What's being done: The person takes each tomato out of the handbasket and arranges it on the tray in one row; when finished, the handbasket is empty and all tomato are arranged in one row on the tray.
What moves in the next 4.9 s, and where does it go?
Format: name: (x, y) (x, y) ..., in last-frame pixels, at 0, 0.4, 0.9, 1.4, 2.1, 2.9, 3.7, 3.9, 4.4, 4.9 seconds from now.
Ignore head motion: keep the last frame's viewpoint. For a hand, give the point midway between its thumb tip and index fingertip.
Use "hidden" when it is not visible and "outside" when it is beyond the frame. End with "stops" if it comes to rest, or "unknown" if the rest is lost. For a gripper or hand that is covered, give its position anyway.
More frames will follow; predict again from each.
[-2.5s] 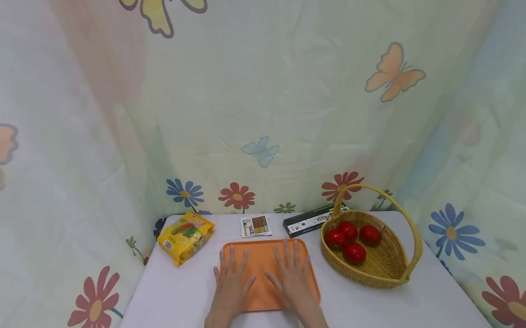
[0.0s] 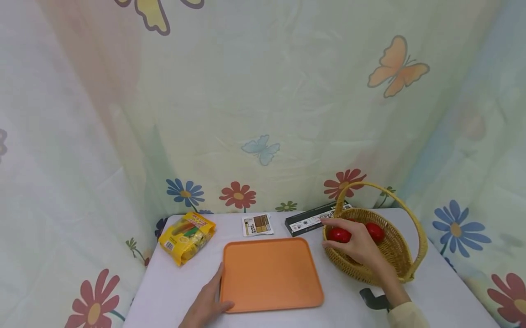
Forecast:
right hand: (334, 232) (342, 231) (342, 238) (344, 236) (347, 237) (346, 236) (346, 236) (346, 235) (347, 232) (342, 234)

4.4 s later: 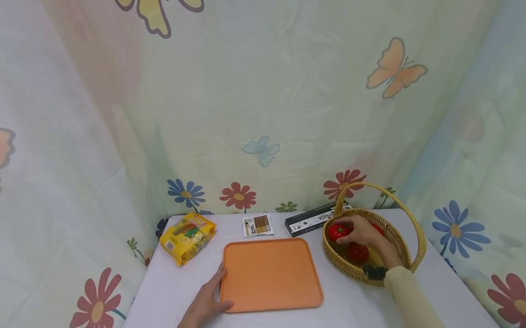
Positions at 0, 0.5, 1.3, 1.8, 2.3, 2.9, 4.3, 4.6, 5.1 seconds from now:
red tomato: (339, 233) (336, 234) (298, 245) (270, 256) (250, 265) (240, 270) (234, 269) stops
right hand: (347, 233) (342, 234) (305, 243) (277, 252) (258, 261) (248, 266) stops

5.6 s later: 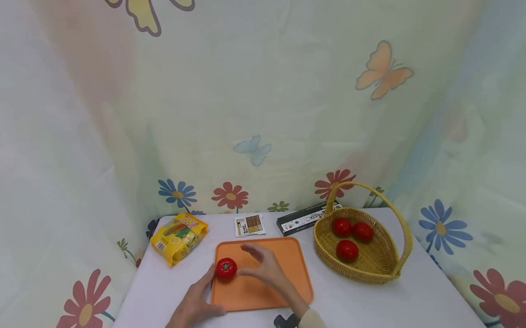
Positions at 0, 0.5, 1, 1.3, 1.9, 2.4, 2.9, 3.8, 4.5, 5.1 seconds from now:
right hand: (251, 256) (268, 250) (299, 231) (323, 220) (341, 217) (345, 222) (346, 222) (348, 222) (351, 224) (350, 226)

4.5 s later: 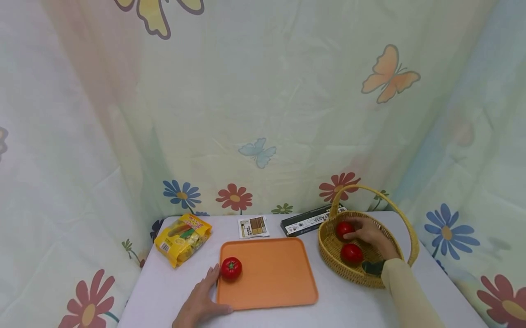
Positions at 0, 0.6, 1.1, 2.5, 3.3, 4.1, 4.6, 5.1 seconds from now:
red tomato: (345, 231) (343, 233) (343, 232) (342, 233) (340, 224) (320, 232) (305, 237) (294, 245)
right hand: (356, 228) (355, 229) (354, 229) (352, 231) (349, 223) (330, 230) (314, 235) (301, 244)

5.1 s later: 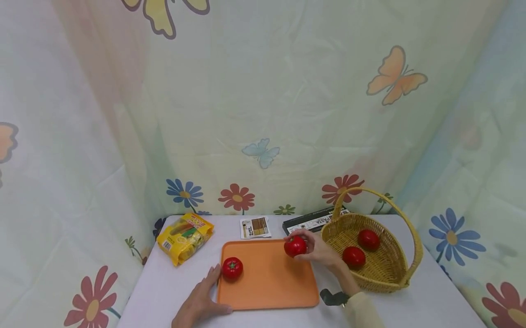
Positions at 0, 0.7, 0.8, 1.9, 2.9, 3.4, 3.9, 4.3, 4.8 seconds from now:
red tomato: (295, 246) (275, 260) (271, 262) (257, 267) stops
right hand: (303, 246) (281, 259) (277, 262) (261, 269) (259, 269) (259, 267) (261, 264) (278, 258) (308, 245)

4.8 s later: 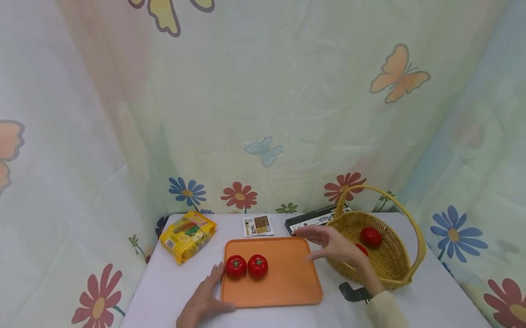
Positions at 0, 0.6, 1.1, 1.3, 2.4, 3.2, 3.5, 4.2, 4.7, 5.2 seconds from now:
red tomato: (371, 237) (371, 237) (371, 237) (371, 237) (353, 232) stops
right hand: (311, 243) (343, 222) (359, 218) (369, 217) (366, 227) (363, 227) (363, 227) (364, 222) (364, 220) (361, 224)

